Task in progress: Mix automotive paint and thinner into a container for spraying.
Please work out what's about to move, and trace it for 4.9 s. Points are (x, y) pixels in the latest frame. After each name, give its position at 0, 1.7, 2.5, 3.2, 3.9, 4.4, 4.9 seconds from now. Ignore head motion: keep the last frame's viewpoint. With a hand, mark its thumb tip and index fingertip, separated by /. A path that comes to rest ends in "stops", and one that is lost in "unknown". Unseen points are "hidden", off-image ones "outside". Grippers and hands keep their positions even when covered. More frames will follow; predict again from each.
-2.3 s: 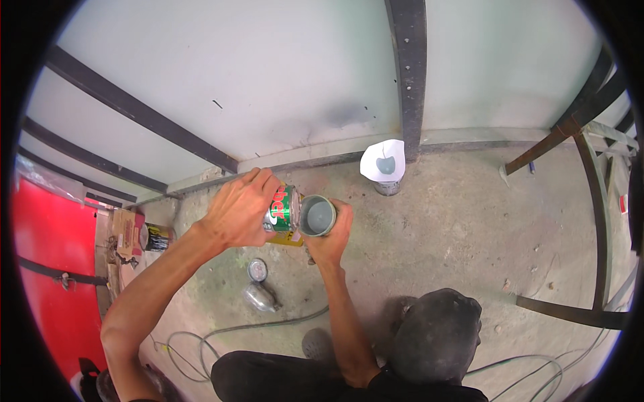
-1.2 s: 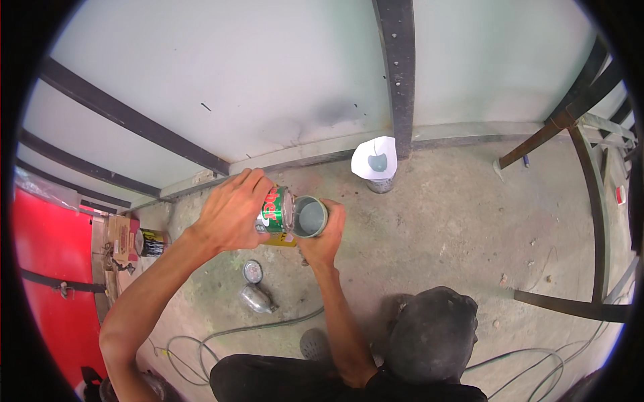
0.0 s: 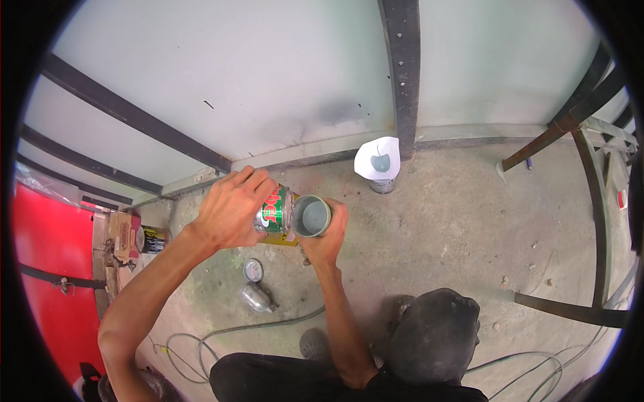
left hand: (258, 222)/(269, 190) (253, 228)/(266, 194) (248, 224)/(262, 191) (244, 222)/(259, 189) (244, 220)/(259, 185) (245, 221)/(256, 188) (277, 236)/(269, 197)

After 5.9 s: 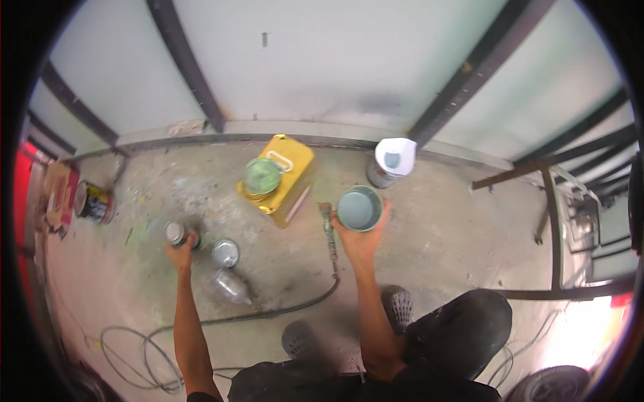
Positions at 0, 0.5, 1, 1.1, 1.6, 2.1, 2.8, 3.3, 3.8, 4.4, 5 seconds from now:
spray gun with paint cup and air hose: (355, 211) (361, 213) (342, 230) (343, 233) (347, 241) (351, 244) (355, 237) (362, 234) (353, 235) stops
left hand: (191, 232)/(176, 228) (282, 269)/(275, 252) (324, 256)/(317, 243) (318, 255)/(314, 243) (322, 262)/(316, 253) (328, 265)/(320, 258) (332, 262)/(324, 256) (338, 258)/(330, 255) (328, 259)/(323, 257) (329, 261)/(322, 261) (328, 260)/(322, 264)
right hand: (329, 209)/(367, 193) (334, 214)/(371, 197) (310, 231)/(360, 212) (307, 235)/(360, 214) (405, 233)/(356, 212) (383, 219)/(333, 217) (380, 217)/(333, 222) (367, 221)/(344, 218) (363, 220)/(335, 221) (378, 215)/(339, 221) (376, 215)/(338, 221)

